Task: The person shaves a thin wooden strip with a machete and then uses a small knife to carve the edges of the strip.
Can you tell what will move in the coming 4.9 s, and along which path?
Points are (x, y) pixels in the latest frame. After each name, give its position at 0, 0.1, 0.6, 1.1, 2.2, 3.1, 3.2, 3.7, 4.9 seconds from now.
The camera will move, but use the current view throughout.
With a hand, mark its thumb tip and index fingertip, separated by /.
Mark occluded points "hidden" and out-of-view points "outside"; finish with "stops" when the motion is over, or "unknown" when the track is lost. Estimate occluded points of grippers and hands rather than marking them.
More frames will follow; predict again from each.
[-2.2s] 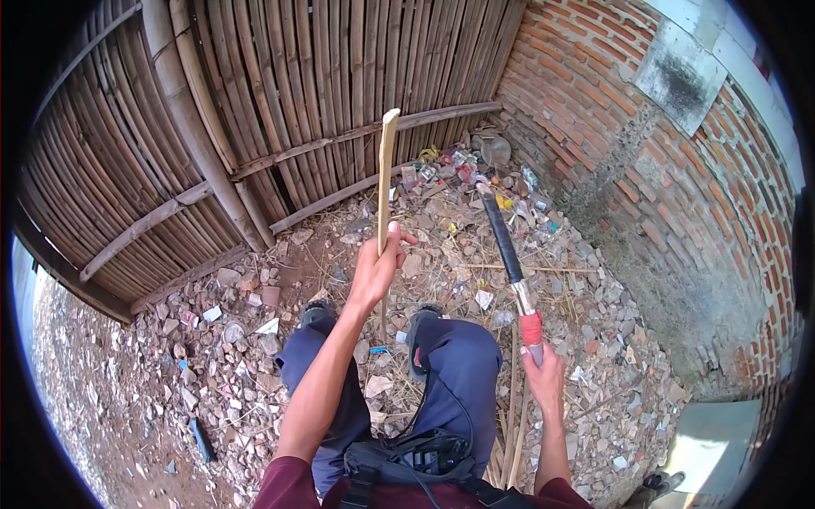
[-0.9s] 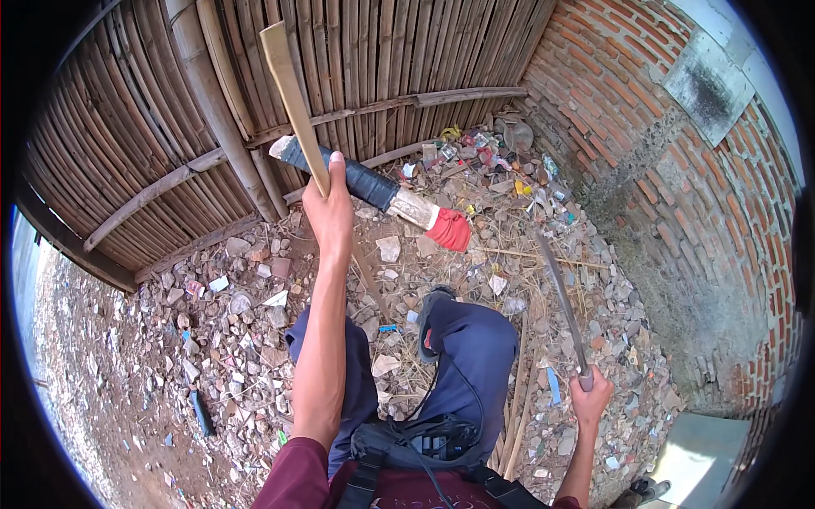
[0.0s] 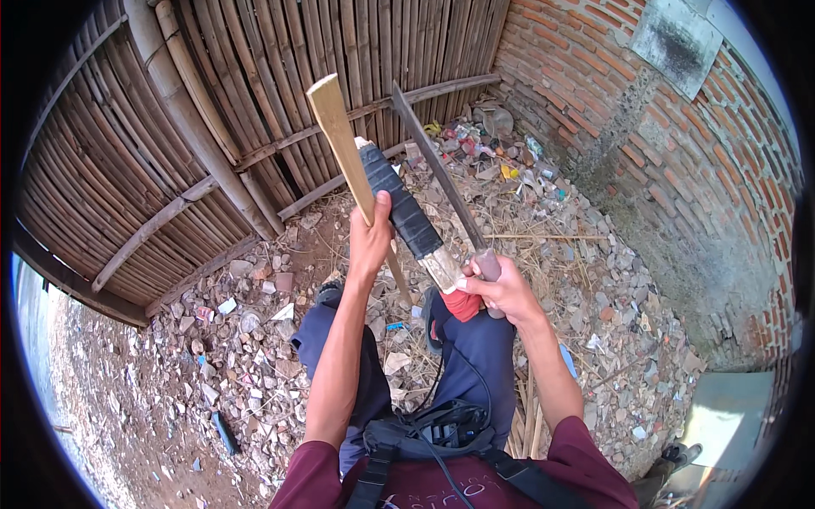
bamboo strip: (367, 210) (361, 205) (384, 214) (374, 209) hidden (364, 220) (364, 220) (366, 220) (436, 215)
machete: (452, 193) (482, 183) (593, 332) hidden (377, 147) (366, 153) (366, 153) (367, 152) (511, 126)
black and red wrapped machete sheath: (416, 229) (432, 210) (572, 330) hidden (568, 405) stops
left hand: (381, 193)/(392, 209) (376, 185)/(390, 186) (401, 205)/(416, 208) (380, 201)/(406, 197) unknown
right hand: (460, 284)/(474, 277) (475, 272)/(490, 264) (567, 353)/(573, 357) (575, 410)/(566, 421) (426, 272)/(403, 304) (416, 270)/(400, 301) (416, 270)/(400, 300) (414, 269)/(397, 293) (533, 267)/(513, 267)

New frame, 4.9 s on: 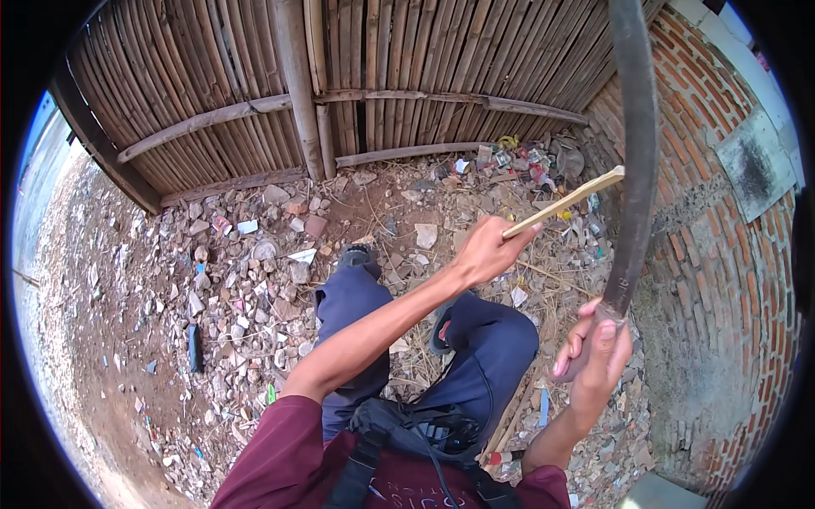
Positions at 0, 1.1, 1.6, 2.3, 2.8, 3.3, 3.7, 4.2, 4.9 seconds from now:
bamboo strip: (520, 229) (501, 185) (490, 181) (462, 182) stops
machete: (639, 191) (573, 169) (548, 168) (520, 170) (522, 162) (524, 160) (520, 160) (521, 162) (511, 163)
left hand: (535, 227)/(505, 253) (509, 197)/(490, 197) (494, 199)/(475, 196) (479, 200)/(457, 199) stops
right hand: (612, 316)/(586, 308) (563, 259)/(549, 266) (533, 262)/(535, 266) (513, 271)/(508, 278) (509, 273)/(512, 272) (513, 267)/(516, 270) (512, 266)/(513, 273) (513, 268)/(514, 272) (504, 271)/(513, 272)

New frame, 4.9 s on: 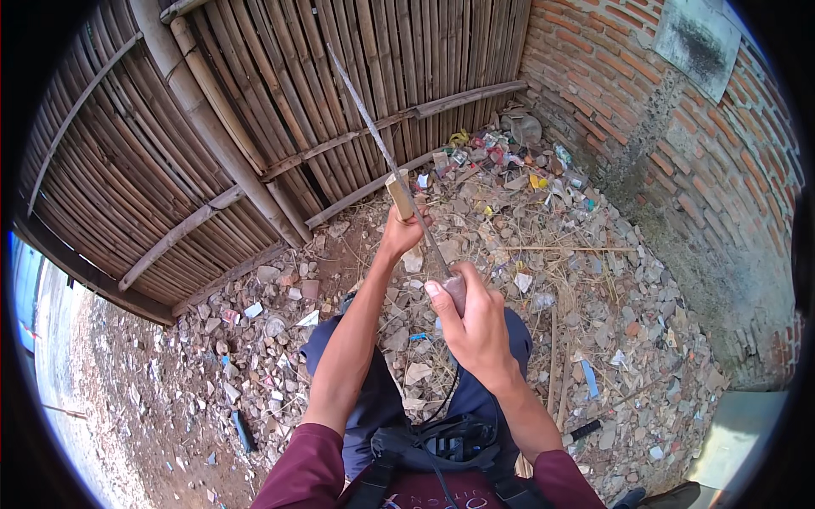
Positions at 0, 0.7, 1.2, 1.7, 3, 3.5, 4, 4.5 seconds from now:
bamboo strip: (404, 206) (406, 193) (410, 197) (412, 199) (424, 185) (419, 184) (412, 192) (400, 191)
machete: (400, 181) (415, 192) (433, 193) (421, 188) (455, 182) (433, 163) (411, 157) (401, 169)
left hand: (431, 217)/(407, 223) (433, 204)/(409, 212) (426, 212)/(408, 213) (425, 218)/(408, 220) (432, 208)/(411, 205) (430, 207)/(409, 208) (425, 214)/(403, 212) (420, 211)/(399, 210)
right hand: (429, 285)/(450, 280) (433, 290)/(453, 283) (447, 283)/(462, 282) (433, 279)/(449, 277) (445, 279)/(460, 279) (436, 278)/(454, 271) (424, 272)/(442, 268) (420, 268)/(438, 263)

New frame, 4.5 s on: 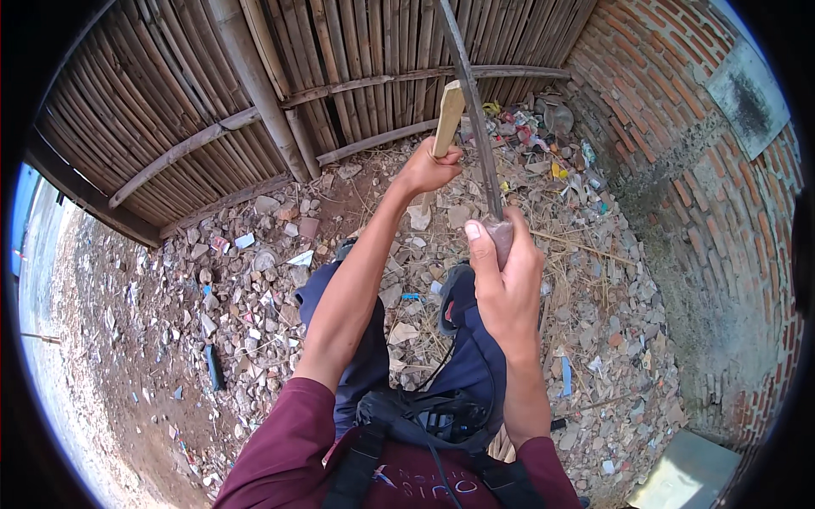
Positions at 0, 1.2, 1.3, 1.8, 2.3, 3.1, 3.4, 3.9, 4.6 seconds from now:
bamboo strip: (443, 143) (438, 146) (441, 150) (452, 157) (474, 108) (471, 105) (454, 131) (458, 99) (485, 98)
machete: (478, 117) (470, 97) (475, 102) (510, 101) (587, 78) (567, 59) (512, 94) (599, 31) (597, 37)
left hand: (458, 168)/(438, 161) (455, 173)/(440, 169) (455, 178)/(443, 172) (441, 191)/(451, 171) (450, 145)/(460, 133) (447, 137)/(451, 128) (411, 163)/(403, 131) (380, 177)/(371, 160) (378, 169)/(361, 150)
right hand: (474, 229)/(489, 228) (472, 214)/(482, 218) (475, 215)/(481, 221) (517, 201)/(504, 215) (594, 152)/(562, 179) (583, 116)/(559, 152) (531, 127)/(524, 159) (618, 73)/(596, 112) (615, 81)/(596, 118)

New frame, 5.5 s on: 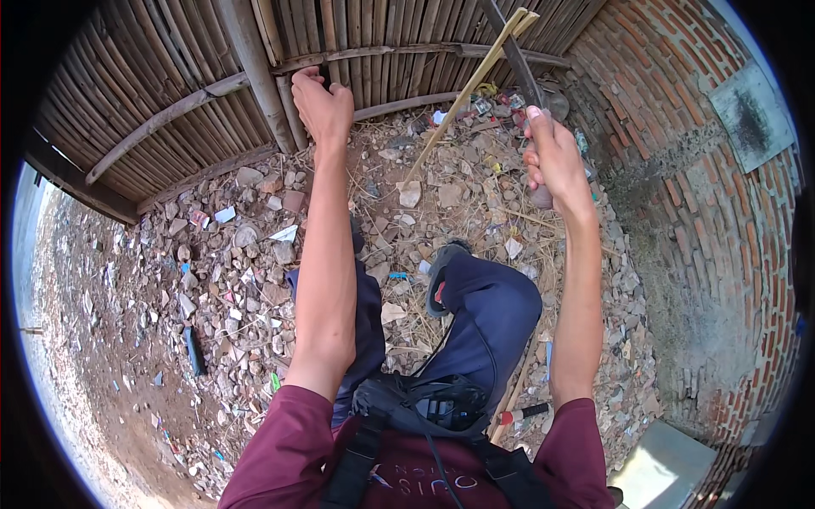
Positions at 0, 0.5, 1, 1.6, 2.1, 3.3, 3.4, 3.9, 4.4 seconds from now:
bamboo strip: (463, 98) (457, 88) (466, 79) (463, 62) (451, 91) (466, 77) (456, 79) (458, 94) (484, 79)
machete: (518, 64) (572, 43) (572, 34) (529, 35) (479, 87) (520, 51) (531, 50) (486, 82) (530, 61)
left hand: (332, 87)/(315, 73) (323, 92)/(303, 80) (323, 91)/(303, 78) (315, 92)/(296, 80) (329, 85)/(311, 73) (335, 84)/(313, 72) (337, 85)/(314, 74) (343, 89)/(317, 76) (345, 89)/(318, 80)
right hand: (533, 109)/(529, 138) (586, 91)/(577, 127) (595, 77)/(582, 116) (564, 84)/(555, 122) (497, 129)/(497, 158) (559, 95)/(554, 131) (559, 92)/(556, 129) (498, 126)/(489, 146) (546, 118)/(529, 136)

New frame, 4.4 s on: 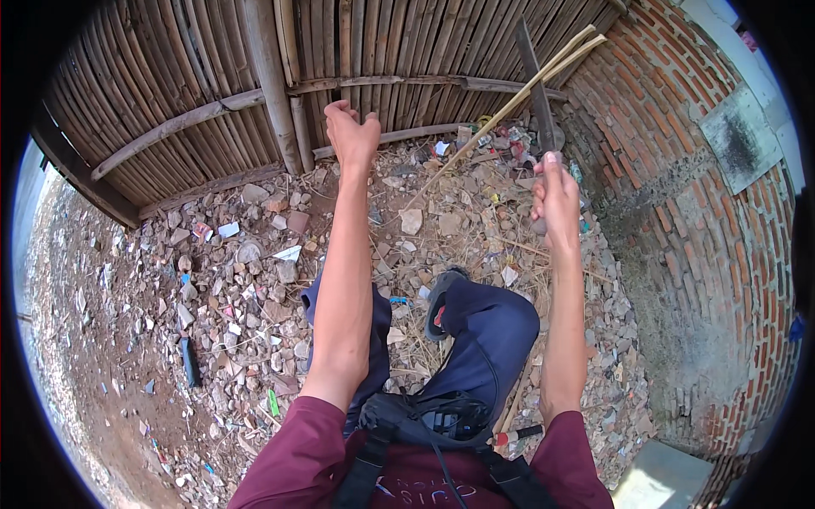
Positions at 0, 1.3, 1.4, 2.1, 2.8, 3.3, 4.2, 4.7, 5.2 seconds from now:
bamboo strip: (498, 117) (466, 121) (466, 120) (464, 117) (467, 118) (509, 72) (515, 59) (461, 110) (453, 132)
machete: (540, 102) (481, 124) (482, 124) (475, 129) (474, 138) (537, 78) (533, 72) (473, 121) (460, 145)
left hand: (367, 116)/(341, 105) (357, 104)/(330, 93) (357, 104)/(331, 93) (356, 106)/(330, 95) (363, 106)/(337, 95) (358, 105)/(332, 96) (357, 107)/(331, 96) (352, 105)/(325, 96) (361, 102)/(334, 92)
right hand: (551, 154)/(536, 171) (495, 162)/(494, 187) (499, 160)/(497, 185) (487, 167)/(489, 191) (486, 165)/(488, 182) (559, 133)/(553, 161) (545, 129)/(534, 154) (487, 152)/(487, 183) (471, 175)/(477, 192)

